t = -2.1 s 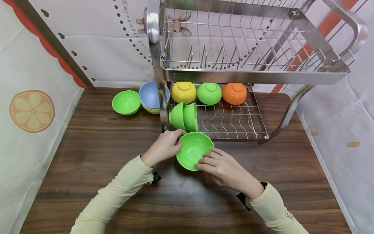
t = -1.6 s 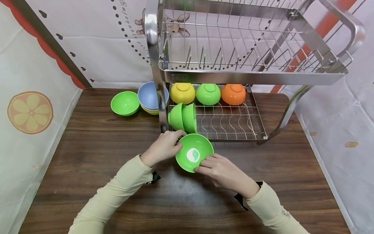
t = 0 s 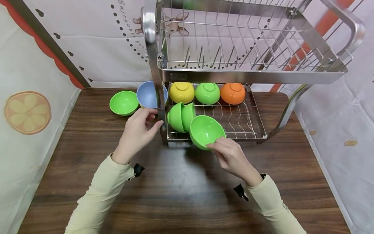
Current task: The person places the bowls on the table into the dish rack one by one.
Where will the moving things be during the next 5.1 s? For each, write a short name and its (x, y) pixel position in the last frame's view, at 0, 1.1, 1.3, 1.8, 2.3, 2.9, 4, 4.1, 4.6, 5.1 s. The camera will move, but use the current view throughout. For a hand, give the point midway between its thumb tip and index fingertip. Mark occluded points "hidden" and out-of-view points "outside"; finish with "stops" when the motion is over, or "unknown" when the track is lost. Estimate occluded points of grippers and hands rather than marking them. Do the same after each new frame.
green plastic bowl: (207, 133) (208, 115) (207, 116) (203, 118) (199, 118) stops
right hand: (207, 150) (213, 122) (212, 121) (206, 121) (200, 122) (199, 123) (278, 116) (286, 115) (290, 114) (284, 115)

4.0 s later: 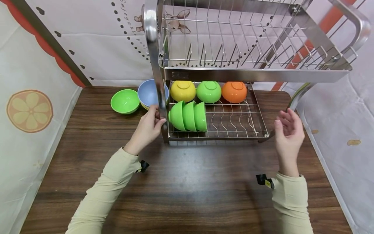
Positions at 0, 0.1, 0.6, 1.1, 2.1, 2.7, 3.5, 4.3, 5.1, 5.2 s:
green plastic bowl: (125, 101) (125, 101) (125, 101) (125, 101) (125, 101) (125, 102) (125, 103) (125, 110) (134, 130) (136, 134)
left hand: (160, 115) (160, 115) (160, 115) (160, 115) (118, 98) (109, 105) (111, 108) (106, 109) (116, 123) (118, 125)
right hand: (280, 115) (288, 115) (292, 113) (287, 114) stops

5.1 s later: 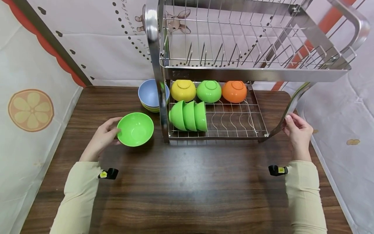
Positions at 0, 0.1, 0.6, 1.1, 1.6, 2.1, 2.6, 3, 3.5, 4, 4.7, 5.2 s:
green plastic bowl: (135, 129) (136, 133) (145, 149) (160, 156) (175, 158) (186, 155) (191, 152) (192, 151) (193, 150) (193, 151) (195, 149) (202, 140)
left hand: (117, 123) (119, 125) (131, 138) (146, 143) (162, 145) (173, 143) (176, 141) (178, 139) (179, 138) (180, 139) (183, 136) (173, 122)
right hand: (287, 114) (287, 114) (287, 114) (286, 114) (287, 114) (286, 115) (285, 115) (224, 139) (198, 166) (197, 170) (201, 168) (206, 158)

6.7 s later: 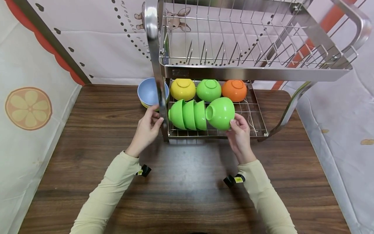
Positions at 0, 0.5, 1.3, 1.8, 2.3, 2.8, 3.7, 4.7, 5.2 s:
green plastic bowl: (220, 114) (216, 115) (212, 115) stops
left hand: (158, 113) (158, 113) (158, 114) (158, 114) (158, 114) (158, 114) (157, 113) (153, 104) (141, 83)
right hand: (229, 117) (223, 117) (215, 116) (212, 118) (212, 120) (211, 120) (287, 110) (288, 113) (288, 113)

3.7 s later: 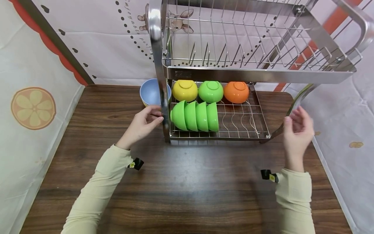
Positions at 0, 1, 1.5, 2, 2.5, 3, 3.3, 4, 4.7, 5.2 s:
blue plastic bowl: (155, 93) (155, 93) (155, 93) (155, 93) (156, 93) (156, 93) (156, 92) (151, 87) (137, 103) (135, 122)
left hand: (159, 114) (155, 104) (144, 84) (141, 83) (141, 85) (138, 85) (139, 83) (132, 77) (119, 90) (120, 106)

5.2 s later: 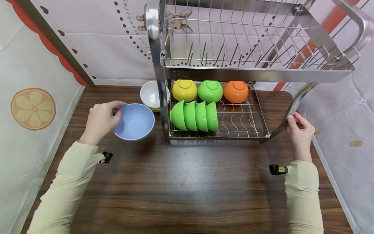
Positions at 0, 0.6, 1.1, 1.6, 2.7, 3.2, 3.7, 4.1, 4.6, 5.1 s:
blue plastic bowl: (134, 122) (148, 141) (166, 151) (180, 153) (190, 154) (193, 154) (202, 145) (218, 129) (229, 118) (236, 112)
left hand: (120, 107) (135, 125) (153, 134) (166, 137) (178, 138) (182, 137) (175, 123) (159, 110) (162, 113) (161, 114)
right hand: (290, 114) (290, 114) (290, 114) (287, 114) (197, 173) (201, 173) (207, 165) (225, 146) (239, 130) (245, 119)

